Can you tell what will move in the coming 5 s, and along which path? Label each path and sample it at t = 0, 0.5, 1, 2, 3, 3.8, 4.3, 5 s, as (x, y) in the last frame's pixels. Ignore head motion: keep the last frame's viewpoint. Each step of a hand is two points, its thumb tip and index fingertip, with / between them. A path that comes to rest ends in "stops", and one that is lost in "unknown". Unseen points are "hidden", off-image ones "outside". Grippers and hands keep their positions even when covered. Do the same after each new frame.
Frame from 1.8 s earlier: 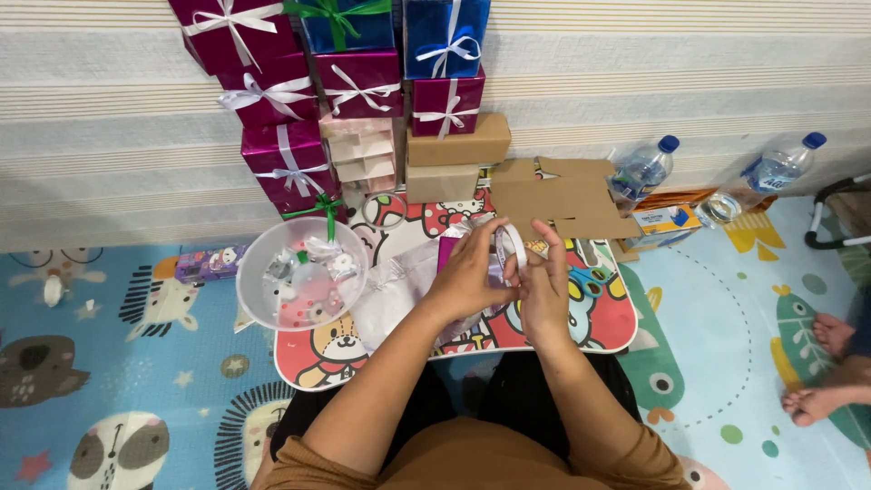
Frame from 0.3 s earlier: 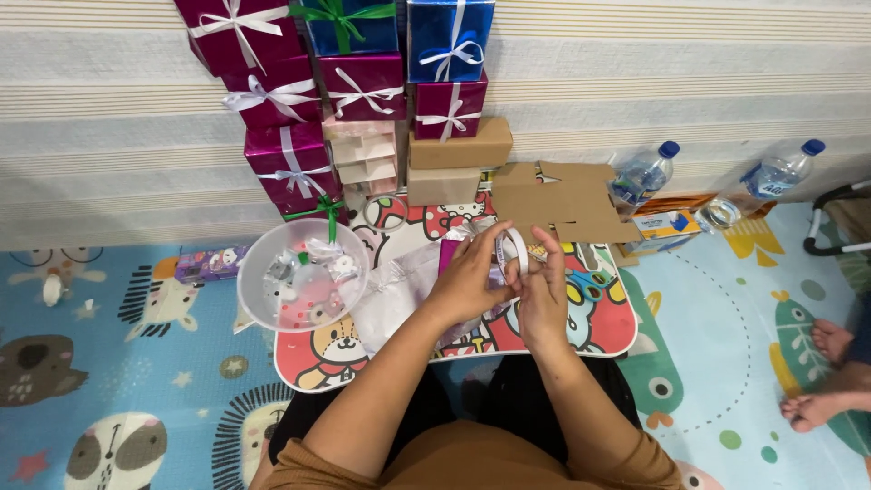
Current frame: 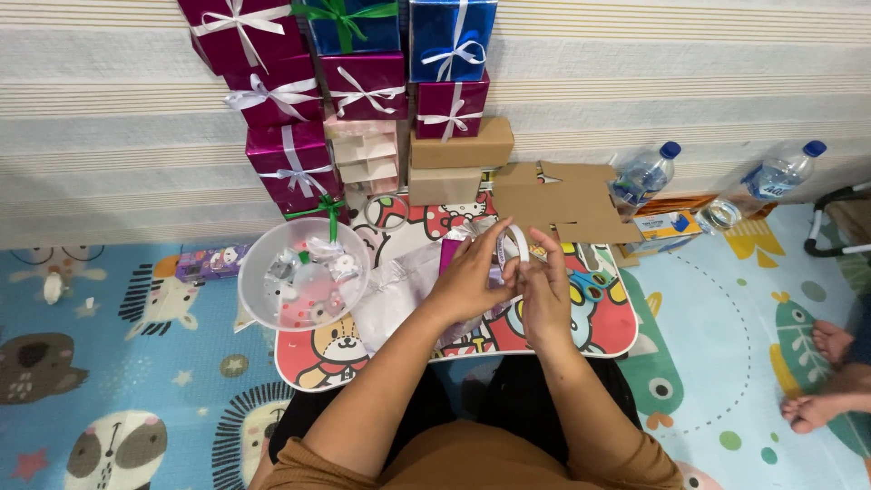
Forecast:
left hand: (511, 293)/(508, 217) (510, 275)/(507, 243) (514, 264)/(503, 226) (516, 263)/(491, 231) (506, 256)/(489, 228) (513, 260)/(490, 229) (517, 265)/(501, 225) (515, 259)/(517, 240)
right hand: (524, 268)/(531, 226) (534, 267)/(529, 268) (533, 280)/(515, 267) (522, 277)/(507, 273) (525, 278)/(509, 278) (523, 283)/(506, 261) (523, 281)/(507, 262) (526, 271)/(513, 273)

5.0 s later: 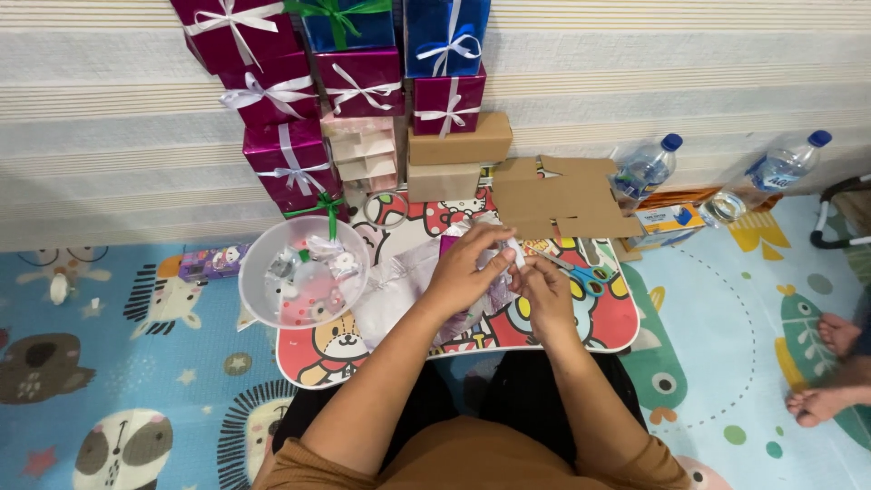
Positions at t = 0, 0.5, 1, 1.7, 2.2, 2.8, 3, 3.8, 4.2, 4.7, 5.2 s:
left hand: (513, 255)/(515, 235) (499, 240)/(503, 215) (504, 250)/(513, 228) (506, 258)/(517, 247) (506, 245)/(505, 223) (501, 247)/(513, 224) (505, 252)/(518, 230) (503, 250)/(507, 219) (502, 250)/(512, 222) (507, 253)/(514, 228) (505, 246)/(506, 218)
right hand: (525, 267)/(512, 269) (529, 267)/(512, 268) (522, 268)/(506, 274) (516, 272)/(502, 273) (525, 279)/(504, 269) (530, 269)/(517, 284) (529, 269)/(516, 286) (525, 278)/(510, 271) (521, 277)/(501, 281) (532, 271)/(520, 292) (529, 274)/(513, 273)

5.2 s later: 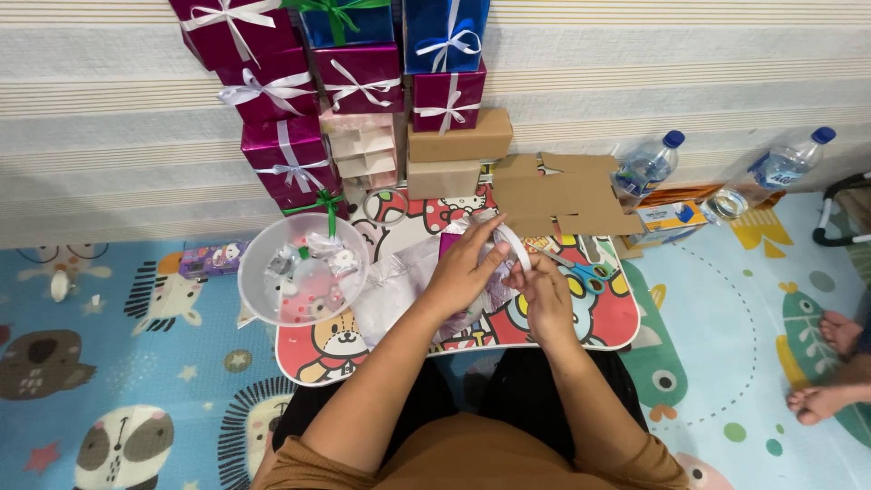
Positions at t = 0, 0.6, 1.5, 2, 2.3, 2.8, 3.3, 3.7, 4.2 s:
left hand: (507, 245)/(507, 216) (518, 262)/(519, 227) (522, 262)/(517, 229) (521, 271)/(511, 234) (515, 259)/(512, 226) (520, 266)/(517, 233) (520, 273)/(514, 231) (519, 262)/(519, 232) (515, 259)/(504, 226)
right hand: (530, 272)/(514, 271) (533, 270)/(517, 279) (525, 274)/(512, 286) (529, 273)/(508, 280) (526, 275)/(511, 273) (528, 273)/(516, 283) (527, 275)/(508, 282) (515, 282)/(503, 284) (525, 276)/(509, 270)

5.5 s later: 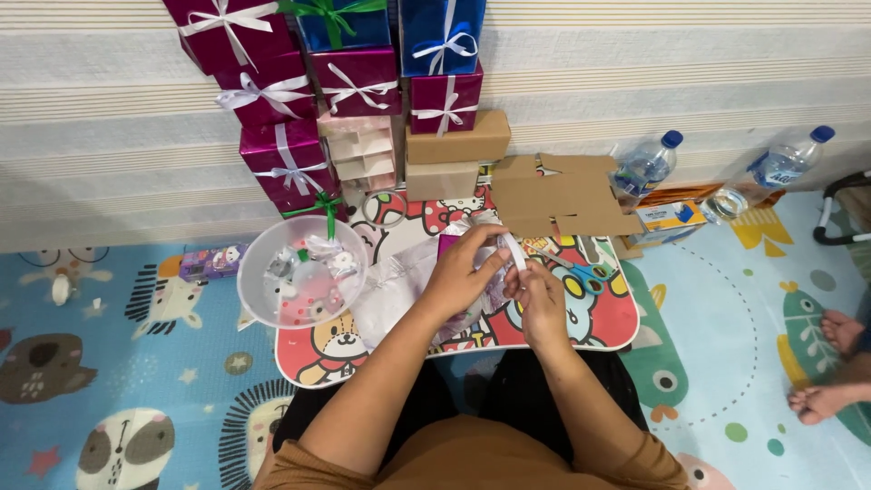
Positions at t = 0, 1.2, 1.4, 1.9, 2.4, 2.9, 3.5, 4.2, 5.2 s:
left hand: (508, 255)/(508, 233) (512, 262)/(507, 242) (513, 266)/(508, 244) (508, 258)/(506, 234) (511, 256)/(510, 238) (513, 263)/(518, 256) (509, 257)/(511, 240) (510, 260)/(509, 235) (512, 258)/(515, 231)

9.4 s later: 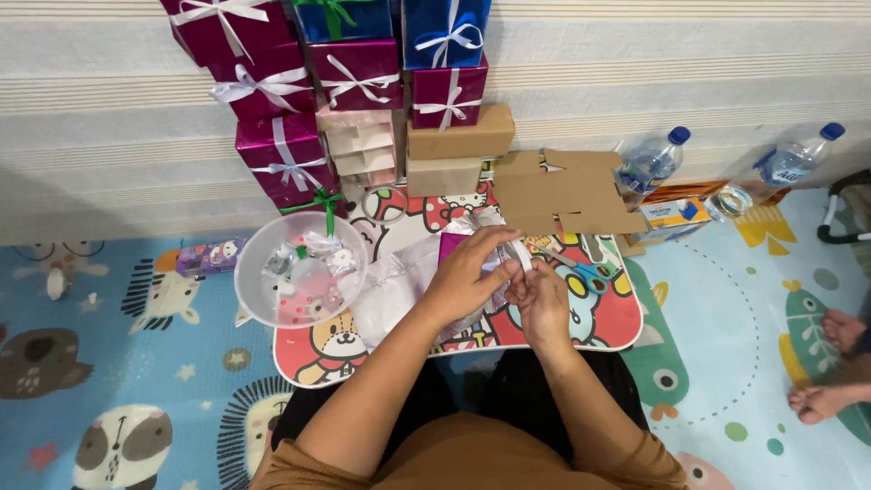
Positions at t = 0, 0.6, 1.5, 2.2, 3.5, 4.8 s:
white tape roll: (516, 257) (516, 258) (517, 259) (517, 256) (514, 258) (503, 245)
left hand: (519, 266)/(521, 236) (519, 267)/(522, 238) (517, 266)/(519, 239) (525, 301)/(516, 229) (515, 300)/(521, 228) (512, 259)/(472, 204)
right hand: (531, 272)/(518, 277) (528, 274)/(514, 276) (530, 271)/(513, 275) (530, 274)/(513, 283) (525, 271)/(508, 274) (861, 289)/(852, 258)

